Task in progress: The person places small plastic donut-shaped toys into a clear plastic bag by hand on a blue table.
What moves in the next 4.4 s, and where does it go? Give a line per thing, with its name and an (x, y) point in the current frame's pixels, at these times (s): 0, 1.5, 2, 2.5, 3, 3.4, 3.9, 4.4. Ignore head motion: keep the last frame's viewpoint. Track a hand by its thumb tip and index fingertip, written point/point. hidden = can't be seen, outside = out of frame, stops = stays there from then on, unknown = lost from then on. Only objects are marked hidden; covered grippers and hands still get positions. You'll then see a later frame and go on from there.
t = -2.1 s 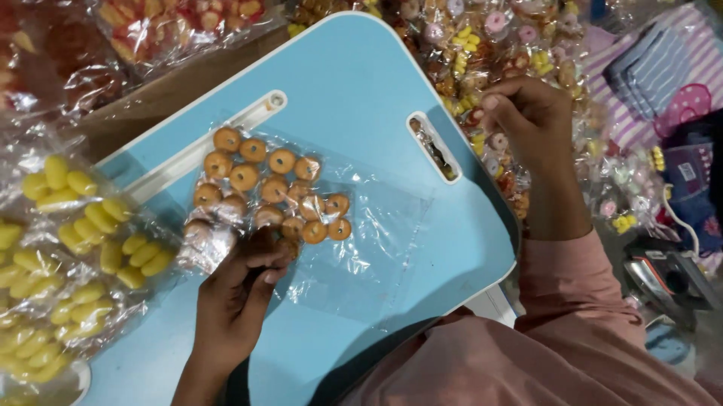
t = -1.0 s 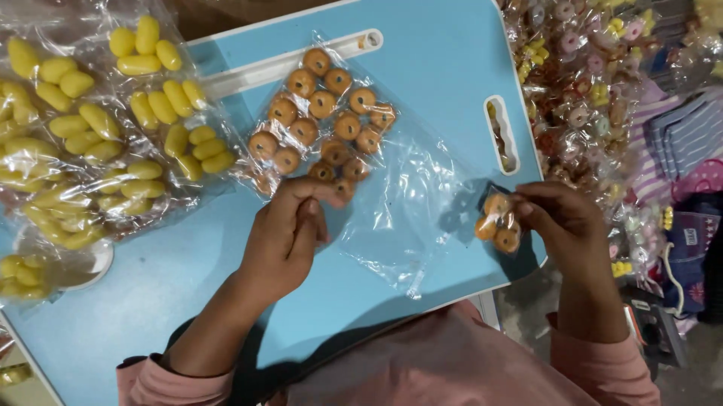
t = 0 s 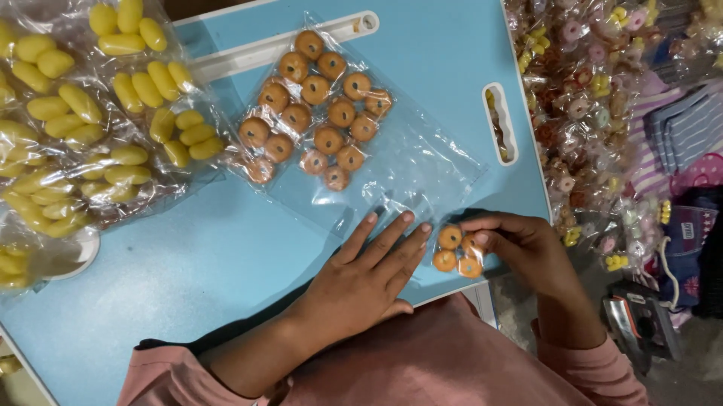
small packet of four orange donut toys: (459, 250) (316, 200) (311, 193) (307, 186) stops
left hand: (411, 307)/(426, 242) (298, 194)/(307, 183) (338, 228)/(279, 158) (344, 229)/(316, 144) (343, 230)/(318, 144) (342, 242)/(320, 145) stops
right hand: (475, 235)/(461, 224) (358, 215)/(350, 193) (336, 246)/(312, 204) (358, 245)/(338, 198) (355, 260)/(328, 232) (359, 252)/(341, 203) (371, 239)/(357, 193) (365, 234)/(355, 175)

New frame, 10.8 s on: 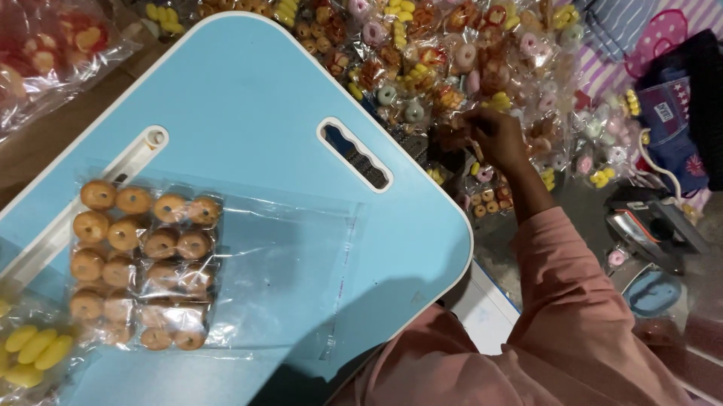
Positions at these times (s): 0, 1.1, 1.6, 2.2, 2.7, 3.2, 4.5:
small packet of four orange donut toys: hidden hidden (486, 114) (399, 124) (162, 338) (202, 329) (297, 281)
right hand: (463, 130)/(459, 120) (485, 139)/(481, 128) (493, 117)/(489, 130) (425, 121)/(416, 99) (187, 315)/(161, 291) (215, 300)/(205, 274) (339, 308)/(330, 294)

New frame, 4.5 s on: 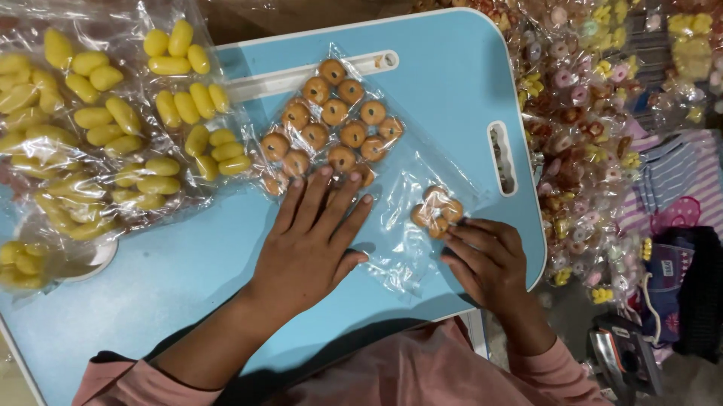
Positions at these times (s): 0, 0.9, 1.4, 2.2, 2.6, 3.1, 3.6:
large clear plastic bag of orange donut toys: (364, 169) (363, 168) (363, 166) (367, 167) (367, 167) (368, 167) (392, 167)
small packet of four orange donut toys: (437, 212) (405, 185) (406, 173) (410, 174) (419, 158) (422, 156) (433, 158)
left hand: (369, 253)/(370, 197) (370, 258)/(370, 194) (370, 258)/(372, 195) (376, 266)/(377, 198) (372, 259)/(377, 202) (415, 232)/(418, 168) (423, 231)/(422, 170)
right hand: (439, 256)/(446, 239) (410, 256)/(398, 218) (407, 258)/(400, 212) (413, 249)/(407, 222) (411, 252)/(406, 197) (410, 251)/(403, 200) (617, 210)/(612, 199)

